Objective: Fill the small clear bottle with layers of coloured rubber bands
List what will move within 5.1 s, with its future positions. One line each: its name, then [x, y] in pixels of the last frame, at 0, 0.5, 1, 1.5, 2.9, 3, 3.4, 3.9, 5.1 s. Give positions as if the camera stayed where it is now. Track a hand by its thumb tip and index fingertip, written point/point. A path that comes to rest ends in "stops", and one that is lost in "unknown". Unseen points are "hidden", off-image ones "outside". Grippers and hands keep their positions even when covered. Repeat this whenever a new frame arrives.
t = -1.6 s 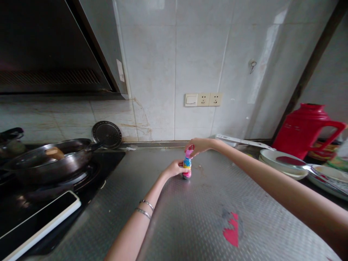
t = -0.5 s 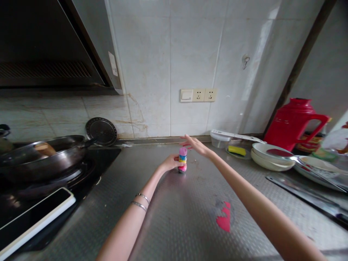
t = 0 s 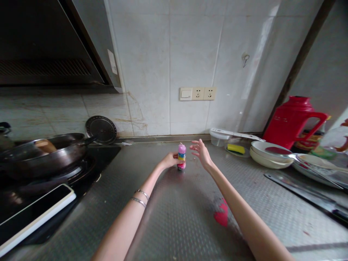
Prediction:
small clear bottle: [182, 161] [181, 161] [181, 162] [181, 162] [213, 155] [216, 155] [214, 155] [215, 156] [216, 157]
pink bottle cap: [182, 149] [182, 149] [182, 149] [182, 149] [216, 145] [221, 145] [216, 145] stops
bunch of blue rubber bands: [182, 155] [182, 156] [181, 156] [181, 156] [215, 151] [219, 150] stops
bunch of yellow rubber bands: [182, 159] [182, 160] [182, 160] [182, 160] hidden hidden [215, 154] hidden [216, 156]
left hand: [185, 163]/[184, 159] [185, 163]/[185, 159] [185, 163]/[185, 160] [185, 163]/[185, 157] [179, 157]/[178, 154] [178, 157]/[178, 155] [177, 157]/[178, 154] [165, 157]/[166, 155] [153, 176]/[151, 180]
right hand: [200, 140]/[191, 141] [198, 144]/[190, 140] [197, 145]/[189, 141] [183, 152]/[184, 142] [212, 149]/[219, 144] [216, 149]/[224, 145] [211, 153]/[220, 146] [217, 148]/[228, 140] [183, 174]/[185, 178]

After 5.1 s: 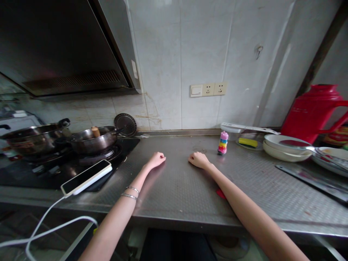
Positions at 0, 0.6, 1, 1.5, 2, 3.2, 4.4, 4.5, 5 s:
small clear bottle: [222, 146] [222, 146] [222, 146] [222, 145] [222, 144] [153, 152] [158, 150] stops
pink bottle cap: [224, 136] [224, 136] [224, 136] [224, 135] [224, 134] [151, 141] [157, 141] stops
bunch of blue rubber bands: [223, 141] [223, 141] [223, 141] [223, 141] [223, 140] [152, 148] [158, 146] stops
bunch of yellow rubber bands: [223, 145] [223, 145] [223, 145] [223, 144] [222, 143] [153, 151] [158, 149] stops
left hand: [166, 158]/[164, 161] [166, 158]/[164, 161] [166, 157]/[165, 160] [166, 157]/[164, 160] [166, 157]/[164, 160] [152, 144]/[153, 139] [151, 136]/[152, 135] [150, 136]/[152, 135] [144, 137]/[150, 136]
right hand: [190, 159]/[193, 162] [191, 158]/[193, 162] [189, 157]/[193, 161] [206, 133]/[211, 127] [217, 140]/[229, 132] [149, 154]/[152, 149] [155, 151]/[157, 145] stops

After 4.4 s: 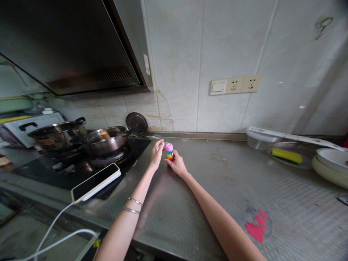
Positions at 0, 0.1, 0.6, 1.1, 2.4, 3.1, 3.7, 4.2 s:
left hand: [163, 143]/[164, 140] [161, 143]/[164, 141] [155, 144]/[161, 141] [156, 145]/[163, 143] [157, 147]/[161, 143] [158, 147]/[163, 142] [156, 146]/[162, 143] [172, 150]/[167, 141]

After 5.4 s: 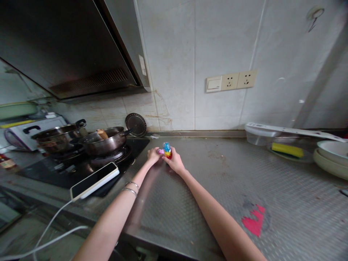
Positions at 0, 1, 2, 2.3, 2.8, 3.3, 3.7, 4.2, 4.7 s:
small clear bottle: [168, 152] [164, 155] [162, 148] [166, 140] [167, 138] [166, 138] [168, 139] [163, 142] [164, 138]
bunch of blue rubber bands: [167, 149] [159, 163] [157, 165] stops
bunch of yellow rubber bands: [167, 154] [164, 155] [161, 151] [164, 143] [166, 139] [164, 139] [167, 141] [162, 144] [162, 141]
right hand: [164, 158]/[168, 149] [165, 152]/[167, 145] [161, 145]/[162, 142] [166, 137]/[171, 133] [171, 134]/[172, 133] [169, 135]/[169, 132] [171, 135]/[172, 132] [164, 139]/[165, 133] [166, 135]/[167, 129]

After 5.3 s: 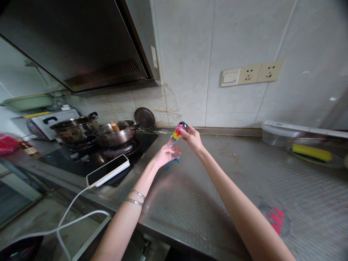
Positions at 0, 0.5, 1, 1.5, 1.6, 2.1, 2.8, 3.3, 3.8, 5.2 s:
small clear bottle: [177, 133] [183, 131] [178, 133] [179, 133] [179, 134] [180, 131] [173, 134] [168, 141] [170, 141] [175, 137]
bunch of yellow rubber bands: [176, 136] [181, 133] [176, 135] [177, 135] [177, 135] [178, 134] [172, 137] [167, 146] [169, 145] [174, 140]
left hand: [174, 152]/[177, 141] [173, 145]/[174, 143] [176, 149]/[175, 137] [173, 146]/[175, 142] [173, 146]/[175, 144] [174, 149]/[174, 148] [168, 146]/[172, 145] [166, 146]/[169, 142] unknown
right hand: [182, 130]/[181, 124] [188, 127]/[187, 122] [182, 130]/[181, 125] [183, 130]/[182, 127] [183, 129]/[182, 126] [183, 128]/[183, 123] [174, 132]/[175, 124] [168, 142]/[169, 131] [171, 141]/[173, 131] [177, 135]/[178, 128]

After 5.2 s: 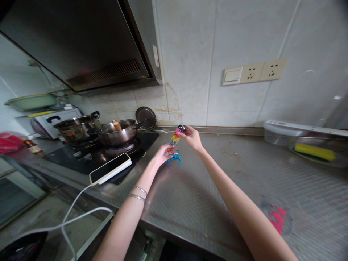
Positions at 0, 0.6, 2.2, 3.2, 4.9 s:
bunch of yellow rubber bands: [176, 138] [177, 137] [177, 138] [171, 160] [172, 160]

